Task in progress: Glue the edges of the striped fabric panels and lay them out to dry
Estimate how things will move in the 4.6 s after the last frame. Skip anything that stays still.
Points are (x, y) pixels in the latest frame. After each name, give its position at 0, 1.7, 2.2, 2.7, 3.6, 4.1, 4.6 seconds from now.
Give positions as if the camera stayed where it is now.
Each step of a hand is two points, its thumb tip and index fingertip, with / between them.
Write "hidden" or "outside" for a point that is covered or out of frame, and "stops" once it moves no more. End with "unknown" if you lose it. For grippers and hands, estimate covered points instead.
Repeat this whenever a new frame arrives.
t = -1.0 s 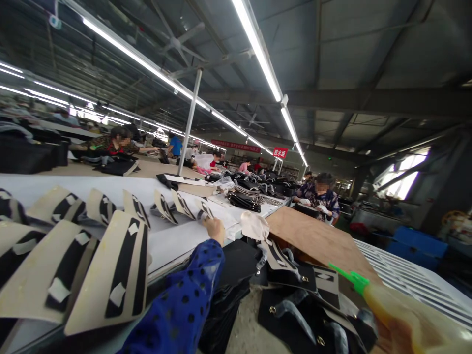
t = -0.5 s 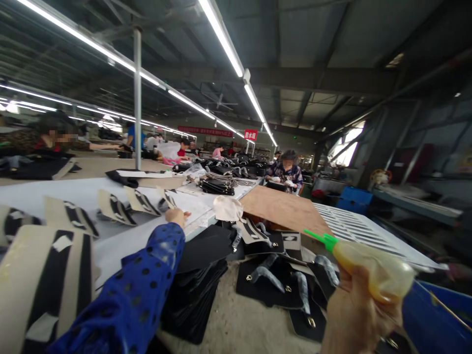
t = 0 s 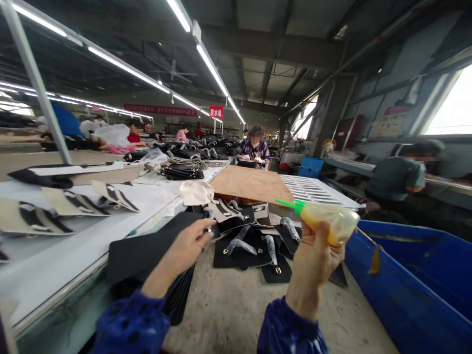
glue squeeze bottle with green nozzle: (328, 220) (242, 215) (258, 222) (218, 262) (234, 239) hidden hidden
beige panel with black stripes: hidden (196, 232) (198, 249) (203, 257) (199, 250) (195, 248) (193, 247)
left hand: (222, 237)/(225, 225) (156, 235)/(178, 232) (182, 245)/(185, 243) (187, 255)/(197, 248) (178, 251)/(186, 246) (175, 254)/(184, 245) (170, 259)/(174, 250)
right hand: (321, 217)/(333, 212) (242, 214)/(240, 214) (251, 224)/(246, 210) (214, 261)/(212, 244) (223, 246)/(231, 233) unknown

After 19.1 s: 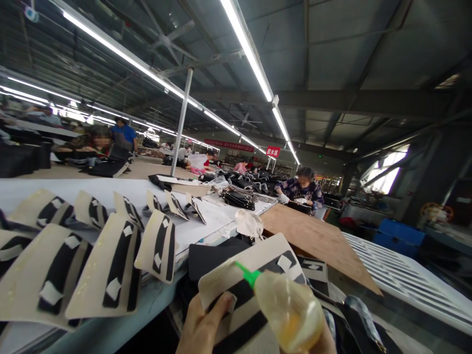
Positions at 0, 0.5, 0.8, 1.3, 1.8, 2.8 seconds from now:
glue squeeze bottle with green nozzle: (288, 309) (295, 289) (293, 288) (295, 287) (306, 282) (309, 285)
beige panel with black stripes: (251, 294) (241, 293) (240, 294) (237, 292) (234, 293) (228, 293)
left hand: (225, 293)/(221, 290) (224, 291)/(218, 288) (227, 291)/(221, 291) (220, 291)/(217, 285) (215, 293)/(216, 287) (210, 289)/(212, 276)
right hand: (293, 311)/(281, 286) (286, 291)/(287, 280) (283, 291)/(285, 281) (290, 285)/(290, 279) (298, 281)/(306, 271) (297, 280)/(313, 273)

